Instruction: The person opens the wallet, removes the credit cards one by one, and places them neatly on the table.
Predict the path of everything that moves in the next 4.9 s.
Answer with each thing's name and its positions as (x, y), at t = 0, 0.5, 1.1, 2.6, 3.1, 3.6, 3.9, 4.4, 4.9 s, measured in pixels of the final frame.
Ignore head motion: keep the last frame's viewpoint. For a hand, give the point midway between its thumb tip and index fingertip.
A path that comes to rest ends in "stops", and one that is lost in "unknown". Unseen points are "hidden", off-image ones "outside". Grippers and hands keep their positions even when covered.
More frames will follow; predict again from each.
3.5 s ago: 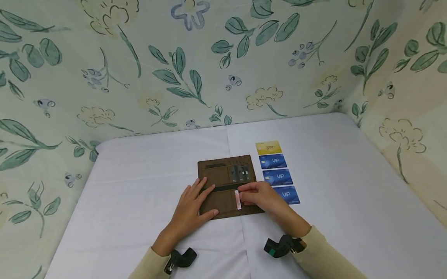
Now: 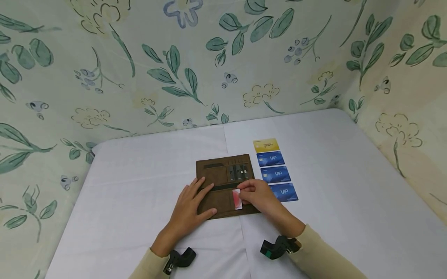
red and white card: (237, 199) (237, 200) (238, 199) (242, 198) (244, 197) (245, 196) (246, 195) stops
right hand: (241, 193) (241, 194) (243, 194) (250, 191) (253, 188) (255, 186) (257, 184) (258, 182) (262, 186)

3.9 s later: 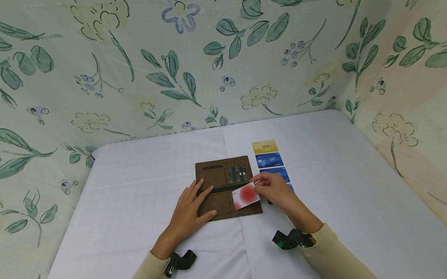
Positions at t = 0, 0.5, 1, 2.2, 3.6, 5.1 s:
red and white card: (245, 196) (246, 195) (247, 197) (275, 204) (287, 214) (287, 215)
right hand: (256, 185) (257, 183) (261, 187) (290, 196) (299, 205) (299, 202)

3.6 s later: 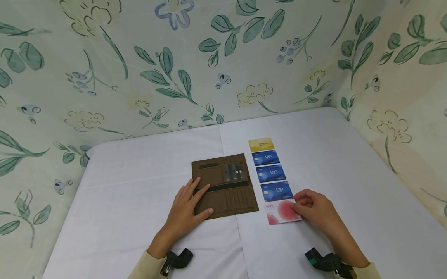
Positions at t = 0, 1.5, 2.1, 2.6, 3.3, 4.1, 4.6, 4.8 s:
right hand: (295, 202) (295, 200) (278, 191) (263, 179) (254, 166) (247, 163) stops

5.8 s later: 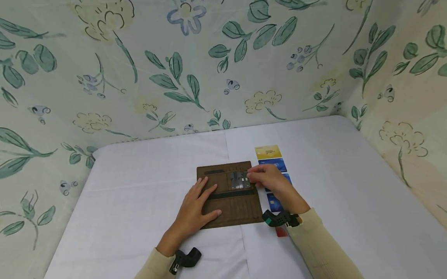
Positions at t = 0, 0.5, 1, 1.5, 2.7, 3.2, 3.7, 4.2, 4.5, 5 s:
black VIP card: (247, 180) (246, 179) (246, 178) (249, 177) (260, 173) (270, 163) (284, 151) (292, 149) stops
right hand: (251, 174) (251, 175) (252, 173) (256, 172) (273, 163) (286, 153) (300, 143) (310, 143) stops

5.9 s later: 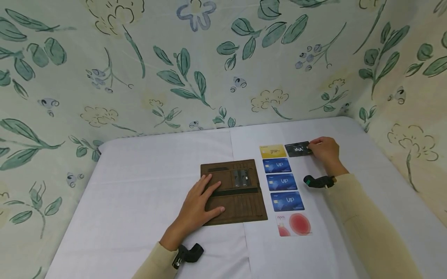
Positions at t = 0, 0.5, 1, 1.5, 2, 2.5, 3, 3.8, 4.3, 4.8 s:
right hand: (317, 144) (317, 146) (316, 146) (302, 148) (283, 151) (271, 158) (261, 168) (256, 172) stops

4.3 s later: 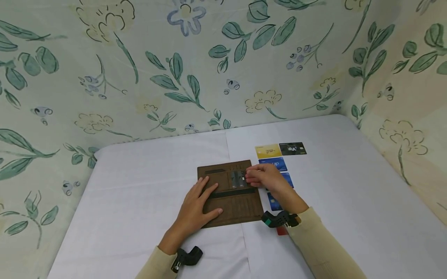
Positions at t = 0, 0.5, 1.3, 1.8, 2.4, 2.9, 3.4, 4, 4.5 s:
dark gray chip card: (242, 179) (241, 178) (241, 178) (242, 178) (242, 179) (244, 178) (245, 177) (248, 176) (250, 175)
right hand: (251, 172) (250, 171) (247, 174) (248, 174) (248, 175) (249, 174) (252, 171) (258, 169) (261, 168)

